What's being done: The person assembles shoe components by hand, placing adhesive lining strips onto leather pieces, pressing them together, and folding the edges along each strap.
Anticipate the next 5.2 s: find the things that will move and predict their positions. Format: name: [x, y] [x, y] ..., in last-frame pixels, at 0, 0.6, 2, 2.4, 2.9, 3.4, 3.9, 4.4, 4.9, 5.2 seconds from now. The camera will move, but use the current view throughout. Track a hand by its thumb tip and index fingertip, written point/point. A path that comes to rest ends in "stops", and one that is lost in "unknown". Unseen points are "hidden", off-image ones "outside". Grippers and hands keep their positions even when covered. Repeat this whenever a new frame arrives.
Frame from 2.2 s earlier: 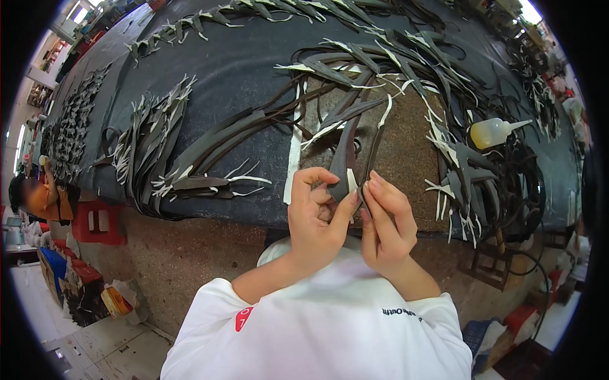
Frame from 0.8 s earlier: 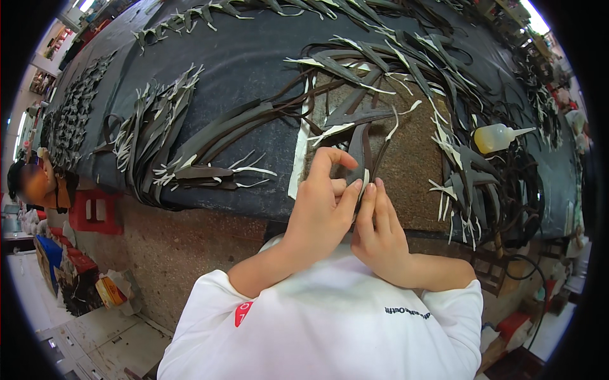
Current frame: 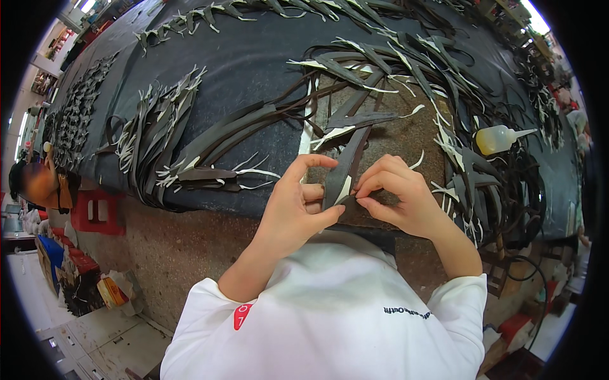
grey leather strap with white tips: [343, 173] [344, 174] [211, 149] [216, 146] stops
grey leather strap with white tips: [358, 121] [358, 121] [365, 97] [380, 165] [378, 162] [375, 163] [374, 163] [378, 165] [380, 165] [386, 156]
left hand: [340, 211]/[330, 167] [341, 210]/[331, 174] [194, 172]/[194, 170] [375, 191]/[378, 167] [373, 198]/[381, 184] [366, 204]/[382, 186] [383, 201]/[403, 179] [362, 211]/[376, 192] [355, 203]/[372, 193] [374, 185]/[385, 170]
right hand: [364, 204]/[366, 195] [360, 204]/[363, 197] [365, 143]/[359, 120] [399, 184]/[388, 168] [407, 191]/[398, 184] [408, 201]/[398, 183] [429, 194]/[427, 181] [384, 217]/[385, 192] [383, 214]/[387, 189] [381, 203]/[389, 187]

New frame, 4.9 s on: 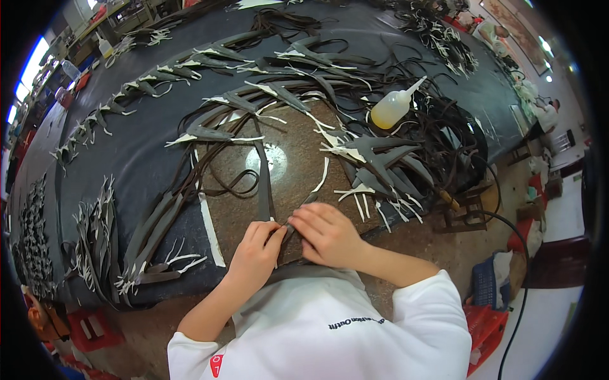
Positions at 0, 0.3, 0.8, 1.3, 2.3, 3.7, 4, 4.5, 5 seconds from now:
grey leather strap with white tips: [266, 209] [277, 194] [269, 203] [268, 202] [271, 202] [260, 201] [239, 211] [240, 209] [158, 231]
left hand: [276, 243]/[285, 227] [285, 219]/[288, 201] [285, 227]/[258, 201] [280, 221]/[249, 199] [276, 226]/[257, 216] [265, 236]/[246, 222] [240, 234]/[226, 222] [227, 237]/[214, 219] [144, 256]/[140, 253]
right hand: [307, 239]/[297, 218] [298, 233]/[299, 214] [296, 220]/[294, 215] [293, 228]/[285, 212] [304, 235]/[290, 214] [277, 232]/[274, 226] [252, 237]/[249, 228] [250, 233]/[266, 234] [202, 144]/[208, 117]

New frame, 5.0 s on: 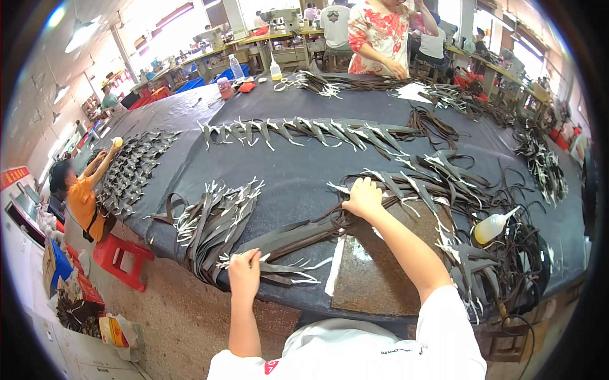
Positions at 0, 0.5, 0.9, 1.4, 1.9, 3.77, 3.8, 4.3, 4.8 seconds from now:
grey leather strap with white tips: [357, 195] [342, 207] [392, 271] [385, 259] stops
left hand: [259, 253]/[255, 249] [290, 248]/[289, 235] [386, 283]/[391, 270] [386, 288]/[395, 277] [386, 293]/[400, 276] [385, 276]/[381, 260] [382, 274]/[375, 256] [393, 278]/[377, 247] [391, 275]/[378, 256]
right hand: [347, 201]/[359, 183] [346, 213]/[341, 205] [399, 290]/[394, 278] [411, 276]/[405, 271] [414, 281]/[406, 272] [403, 280]/[405, 276] [405, 279]/[407, 276] [399, 287]/[402, 273] [400, 294]/[402, 275]

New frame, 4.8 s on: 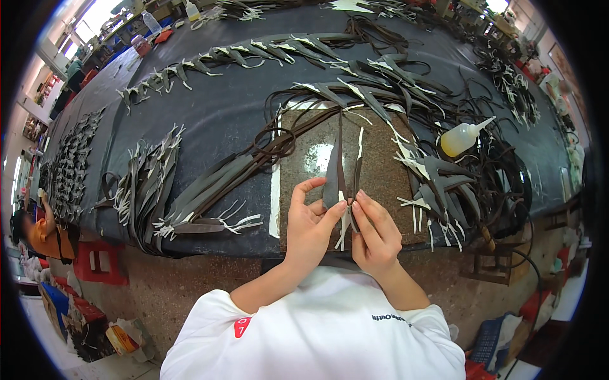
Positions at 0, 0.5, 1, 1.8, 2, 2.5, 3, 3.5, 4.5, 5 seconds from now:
grey leather strap with white tips: [334, 182] [334, 183] [331, 181] [334, 187] [332, 188] [333, 184] [320, 195] [216, 181] stops
left hand: [343, 204]/[324, 182] [342, 204]/[328, 187] [338, 201]/[323, 185] [338, 216]/[320, 187] [337, 214]/[318, 186] [330, 210]/[321, 196] [311, 224]/[307, 232] [191, 197]/[168, 174] unknown
right hand: [360, 225]/[356, 203] [361, 224]/[359, 201] [359, 227]/[355, 203] [355, 212]/[357, 206] [354, 212]/[353, 206] [340, 216]/[342, 203] [318, 235]/[337, 226] [450, 188]/[426, 171] unknown

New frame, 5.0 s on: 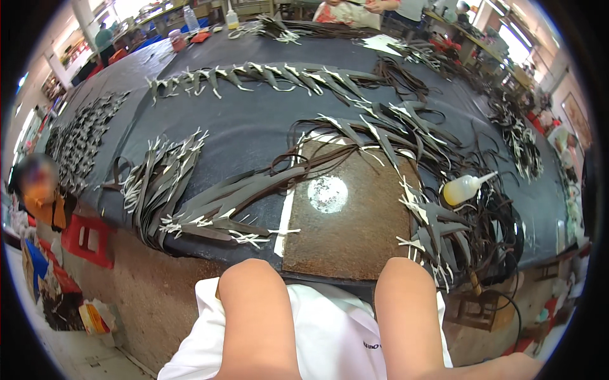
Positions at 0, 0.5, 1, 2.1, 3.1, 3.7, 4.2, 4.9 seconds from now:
grey leather strap with white tips: [349, 131] [349, 131] [355, 127] [332, 223] [326, 228] [328, 231] [327, 233] [320, 230]
grey leather strap with white tips: [383, 140] [383, 140] [385, 141] [347, 179] stops

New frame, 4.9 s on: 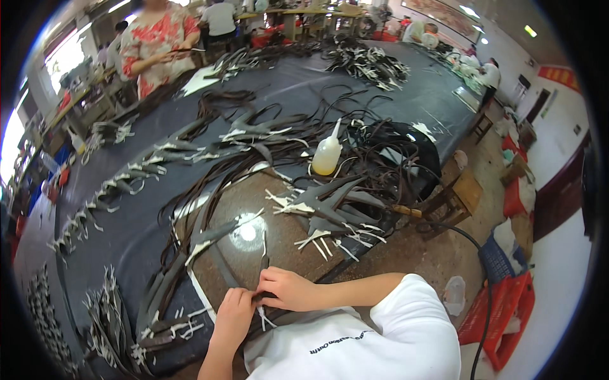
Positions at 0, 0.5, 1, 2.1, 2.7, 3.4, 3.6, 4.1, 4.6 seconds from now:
grey leather strap with white tips: [236, 283] [232, 286] [230, 273] [228, 266] [248, 260] [241, 279] [238, 289] [238, 290] [212, 283]
left hand: [256, 303]/[253, 295] [251, 297]/[224, 283] [250, 284]/[213, 267] [248, 274]/[241, 268] [267, 273]/[264, 267] [239, 286]/[236, 281] [236, 291]/[233, 285] [232, 289]/[232, 283] [223, 291]/[199, 274]
right hand: [264, 302]/[264, 293] [259, 292]/[255, 287] [262, 269]/[251, 267] [255, 267]/[252, 265] [276, 267]/[272, 268] [250, 278]/[249, 278] [248, 283]/[245, 283] [246, 282]/[241, 281] [237, 292]/[223, 285]

